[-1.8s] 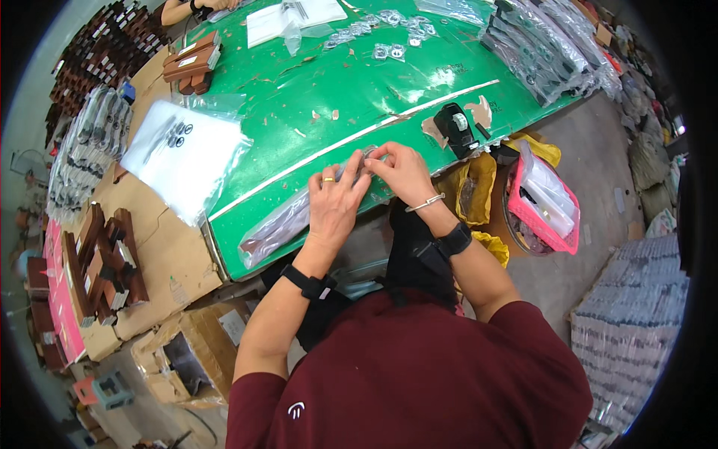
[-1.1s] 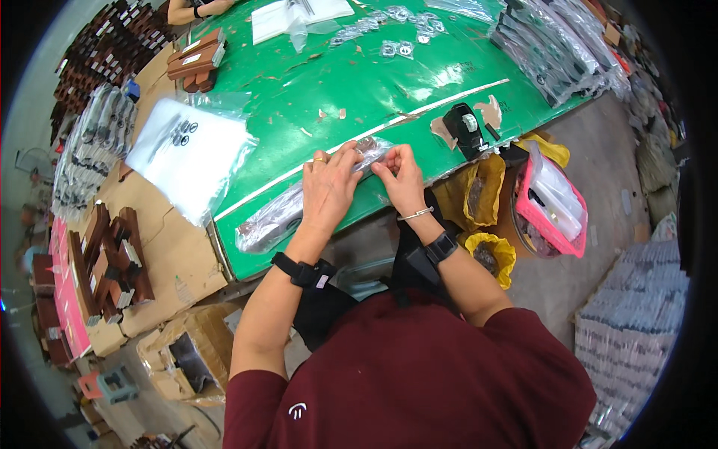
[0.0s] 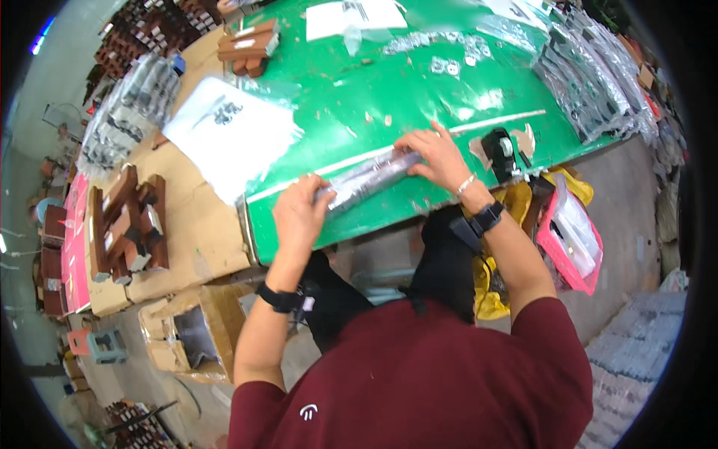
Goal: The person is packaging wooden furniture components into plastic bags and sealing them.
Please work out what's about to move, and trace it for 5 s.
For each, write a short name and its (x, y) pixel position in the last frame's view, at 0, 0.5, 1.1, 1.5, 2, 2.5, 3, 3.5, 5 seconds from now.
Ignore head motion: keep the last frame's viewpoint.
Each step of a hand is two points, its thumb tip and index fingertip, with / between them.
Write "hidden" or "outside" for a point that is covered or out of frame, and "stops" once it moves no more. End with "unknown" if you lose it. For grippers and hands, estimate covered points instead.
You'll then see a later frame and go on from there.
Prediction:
plastic-wrapped wooden parts package: (353, 185) (365, 194) (364, 193) (361, 193) (369, 184) (371, 180) (373, 179) (370, 179) (371, 192)
left hand: (335, 197)/(325, 191) (340, 199)/(335, 191) (337, 201)/(335, 194) (338, 197)/(335, 191) (336, 194)/(333, 190) (328, 191)/(326, 187) (329, 191)/(328, 186) (329, 190)/(326, 187) (367, 205)/(358, 177)
right hand: (414, 175)/(402, 152) (363, 196)/(358, 166) (359, 183)/(366, 183) (396, 157)/(393, 142) (515, 181)/(532, 164) (498, 177)/(521, 158) (500, 161)/(514, 150) (516, 184)/(522, 176) (384, 182)/(386, 186)

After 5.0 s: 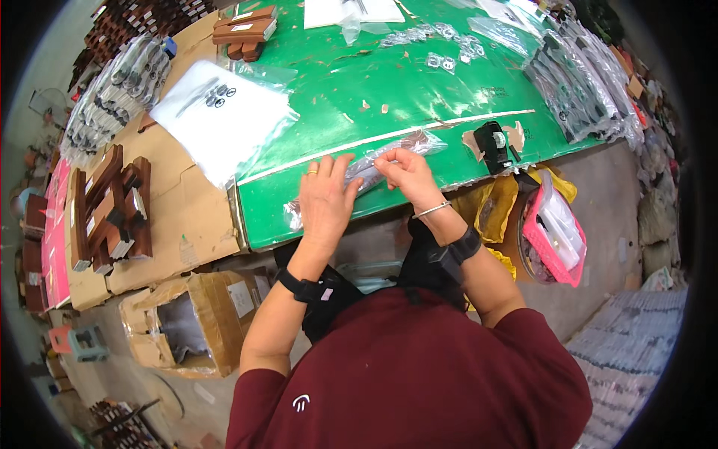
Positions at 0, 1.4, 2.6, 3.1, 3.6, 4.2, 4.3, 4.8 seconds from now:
plastic-wrapped wooden parts package: (362, 172) (372, 172) (361, 168) (354, 158) (365, 143) (512, 147) (543, 156) (556, 122)
left hand: (357, 185)/(350, 156) (352, 175)/(358, 157) (352, 169)/(358, 156) (317, 150)/(319, 133) (321, 188)/(316, 134) (459, 164)/(448, 138) (474, 180)/(481, 135) (522, 127)/(562, 117)
right hand: (376, 162)/(377, 167) (372, 175)/(376, 164) (374, 175)/(385, 162) (353, 175)/(361, 140) (392, 221)/(388, 208) (497, 202)/(510, 178) (528, 201)/(552, 176) (532, 177)/(554, 145)

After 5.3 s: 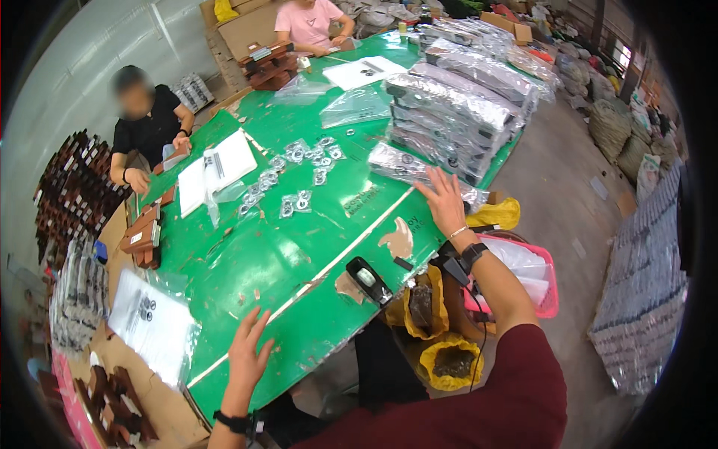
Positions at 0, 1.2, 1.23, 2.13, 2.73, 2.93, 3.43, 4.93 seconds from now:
plastic-wrapped wooden parts package: (424, 176) (410, 182) stops
thin translucent wrapping sheet: hidden hidden hidden hidden outside outside outside (232, 354)
left hand: (272, 342)/(268, 312) (167, 428)/(142, 418) (159, 430)/(136, 420) outside/(218, 445) outside outside outside (246, 360)/(233, 346)
right hand: (430, 203)/(420, 183) (345, 291)/(339, 282) (337, 304)/(331, 296) (284, 360)/(279, 357) (260, 382)/(256, 381) (249, 395)/(245, 395) outside/(171, 432) (265, 337)/(262, 316)

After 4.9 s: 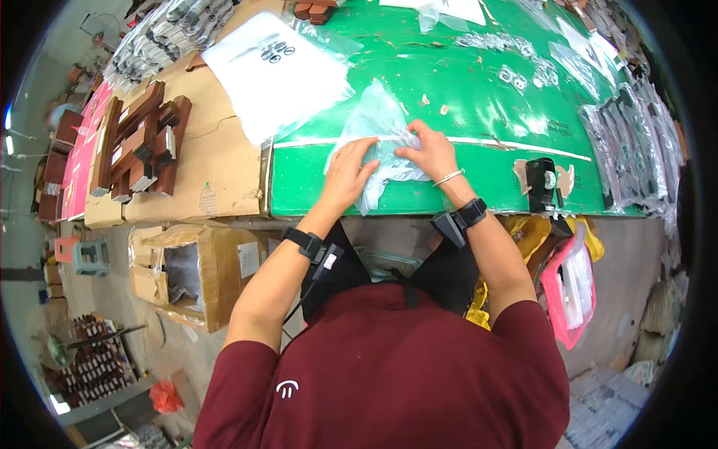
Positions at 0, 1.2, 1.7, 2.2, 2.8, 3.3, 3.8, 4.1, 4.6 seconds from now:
brown wooden furniture legs with label: (99, 151) (99, 151) (109, 128) (123, 127) (354, 21) (499, 217) (477, 119) (377, 120) (378, 153)
left hand: (375, 159)/(373, 138) (273, 71)/(264, 67) (118, 147)/(88, 144) (130, 149)/(107, 143) (254, 147)/(308, 88) (438, 222)/(481, 246) (395, 206)/(391, 179) (379, 215)/(379, 186) (381, 202)/(376, 195)
right hand: (400, 154)/(412, 134) (388, 168)/(385, 119) (403, 181)/(404, 135) (401, 198)/(404, 164) (437, 167)/(402, 88) (509, 276)/(455, 167) (467, 155)/(462, 115) (396, 150)/(395, 103) (400, 170)/(397, 133)

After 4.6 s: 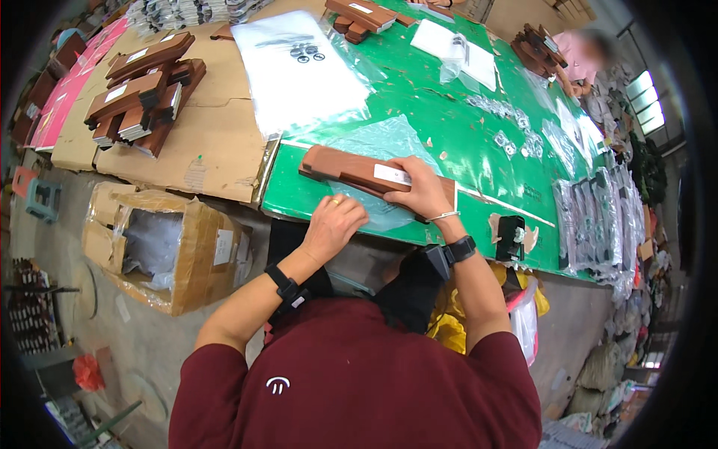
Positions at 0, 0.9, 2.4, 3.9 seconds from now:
thin translucent wrapping sheet: (379, 168) (385, 145) (368, 193) (371, 210)
clear plastic bag with warning symbols: (301, 72) (301, 72) (301, 72) (333, 124)
left hand: (366, 223)/(362, 216) (293, 104)/(292, 97) (360, 210)/(362, 204) (336, 149)/(328, 146)
right hand: (388, 199)/(394, 164) (387, 198)/(400, 160) (380, 200)/(388, 164) (351, 145)/(349, 147)

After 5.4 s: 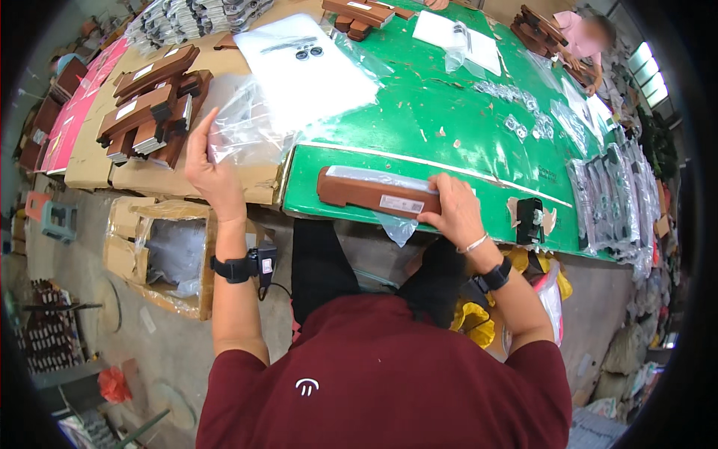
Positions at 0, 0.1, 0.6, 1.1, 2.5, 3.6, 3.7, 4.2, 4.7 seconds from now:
thin translucent wrapping sheet: (393, 219) (389, 213) (377, 240) (377, 236) hidden hidden hidden hidden hidden
brown wooden furniture legs with label: (387, 194) (386, 201) (387, 221) (390, 213) (432, 182) (395, 178) (385, 169) (393, 126) (393, 122)
clear plastic bag with warning symbols: (249, 126) (256, 129) (262, 147) (320, 159) (430, 179) (387, 183) (383, 178) (387, 152) (403, 155)
left hand: (214, 128)/(216, 110) (229, 133)/(231, 113) (313, 149)/(307, 144) (377, 222)/(397, 209) (405, 214)/(360, 148) (406, 191)/(403, 181) (394, 178)/(392, 172) (423, 225)/(427, 224) (323, 174)/(343, 130)
right hand: (421, 217)/(431, 183) (418, 225)/(423, 187) (410, 250)/(415, 217) (401, 235)/(391, 224) (415, 237)/(420, 217) (409, 223)/(422, 193) (416, 232)/(424, 205) (445, 184)/(446, 170) (435, 254)/(453, 216)

